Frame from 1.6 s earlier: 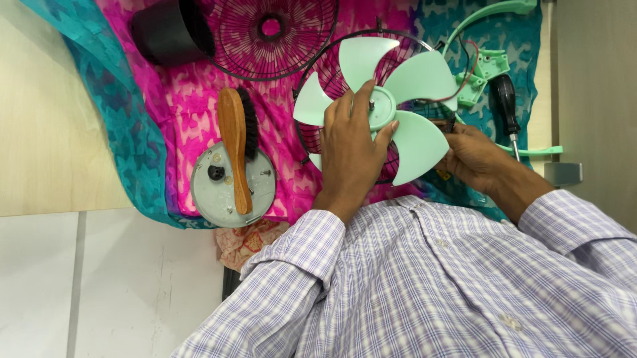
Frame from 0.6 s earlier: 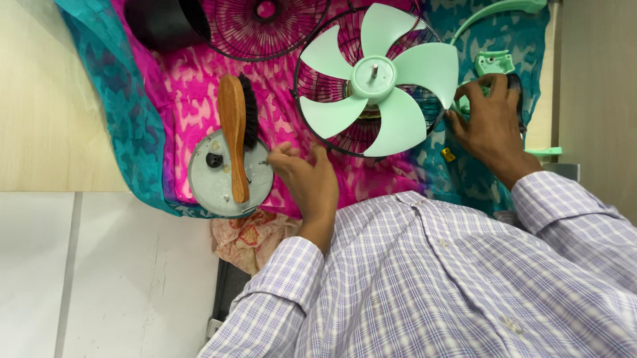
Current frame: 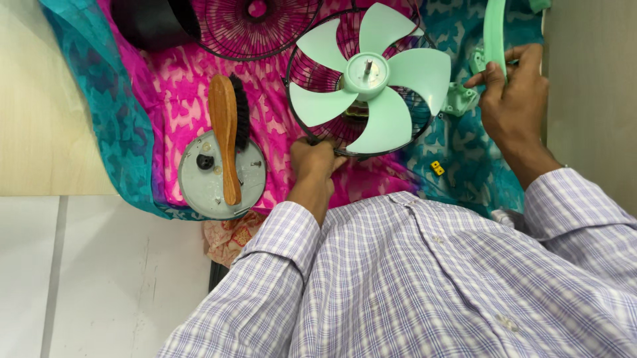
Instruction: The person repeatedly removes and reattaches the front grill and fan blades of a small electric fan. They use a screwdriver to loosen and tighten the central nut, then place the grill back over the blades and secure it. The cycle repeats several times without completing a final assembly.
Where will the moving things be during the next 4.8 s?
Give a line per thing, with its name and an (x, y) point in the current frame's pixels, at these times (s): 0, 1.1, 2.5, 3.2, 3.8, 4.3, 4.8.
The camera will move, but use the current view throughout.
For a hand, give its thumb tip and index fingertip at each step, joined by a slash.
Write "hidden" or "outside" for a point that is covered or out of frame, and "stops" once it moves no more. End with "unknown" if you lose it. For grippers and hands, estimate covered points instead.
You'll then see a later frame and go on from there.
fan head with mint green blades and black rear grill: (365, 76) (379, 66) stops
curved mint green plastic strip: (495, 30) (385, 100) (368, 126) (347, 80) (363, 150) (349, 151) (353, 124)
mint green plastic bracket half: (459, 99) (459, 99) (472, 102) (517, 64) (510, 70) (507, 60) (519, 55)
left hand: (334, 140)/(330, 137) (325, 28)/(340, 27) (292, 51)/(313, 51) (491, 56)/(461, 53) (514, 81)/(481, 76) (486, 98)/(467, 53) (489, 75)/(474, 64)
right hand: (493, 62)/(503, 65) (462, 95)/(486, 56) (461, 120)/(471, 70) (513, 73)/(537, 19) (517, 62)/(503, 62) (506, 80)/(510, 40) (513, 78)/(519, 35)

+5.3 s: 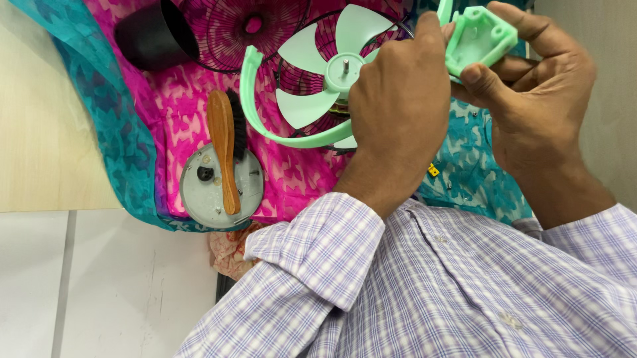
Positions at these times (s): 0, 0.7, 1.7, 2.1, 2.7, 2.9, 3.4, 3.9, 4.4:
curved mint green plastic strip: (328, 136) (334, 139) (357, 117) (368, 81) (360, 70) (351, 65) (340, 56) (353, 50) (374, 47)
mint green plastic bracket half: (480, 42) (487, 34) (505, 60) (506, 67) (430, 100) (419, 82) (411, 79) (416, 74) (436, 63)
mint green plastic bracket half: (467, 60) (467, 60) (467, 60) (467, 60) (467, 60) (467, 60) (477, 70) (523, 32) (483, 45)
left hand: (455, 33)/(432, 36) (466, 35)/(448, 25) (482, 100)/(482, 39) (504, 61)/(478, 40) (431, 67)/(429, 63) (398, 54)/(412, 51) (403, 55)/(409, 53) (417, 53)/(415, 49) (458, 56)/(455, 46)
right hand: (471, 60)/(488, 14) (506, 33)/(492, 20) (539, 29)/(494, 44) (534, 29)/(491, 41) (469, 68)/(450, 84) (490, 53)/(506, 48) (477, 75)/(489, 78) (578, 13)/(516, 17) (501, 51)/(475, 47)

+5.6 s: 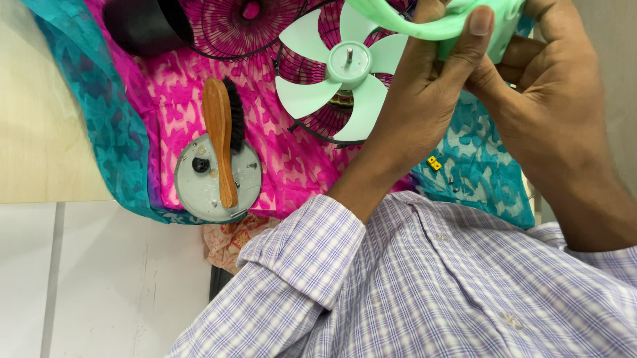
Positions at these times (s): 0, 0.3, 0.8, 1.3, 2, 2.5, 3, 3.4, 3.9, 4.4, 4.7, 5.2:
curved mint green plastic strip: (403, 27) (387, 36) (350, 30) (274, 161) (235, 190) (235, 133) (301, 114) (267, 172) (230, 211) (235, 227) (248, 234) (260, 241)
mint green plastic bracket half: (453, 40) (442, 47) (467, 20) (453, 24) (450, 47) (461, 35) hidden hidden hidden hidden hidden (352, 134)
mint green plastic bracket half: (498, 28) (482, 34) (510, 15) (495, 29) (486, 35) (508, 25) (512, 25) (460, 37) (372, 82) (344, 101) (355, 112) (370, 128)
small metal screw: (453, 182) (453, 182) (453, 182) (453, 182) (453, 182) (453, 182) (453, 182) (453, 182) (453, 182) (453, 182) (418, 137) hidden
left hand: (481, 31)/(484, 28) (491, 39)/(468, 21) (476, 45)/(469, 30) (484, 20)/(472, 11) (458, 6)/(458, 9) (517, 26)/(492, 21) (501, 1)/(503, 36) (452, 13)/(458, 67) (367, 74)/(356, 82) (343, 98)/(335, 104) (351, 109)/(343, 115) (367, 125)/(352, 131)
right hand: (459, 50)/outside (451, 68)/(470, 11) (499, 43)/(502, 24) (515, 31)/outside (522, 31)/(520, 22) (533, 38)/(529, 29) (544, 46)/(502, 36) (475, 56)/(444, 55) (448, 148)/(449, 139) (454, 167)/(458, 149) (455, 161)/(458, 148) (456, 157)/(460, 151)

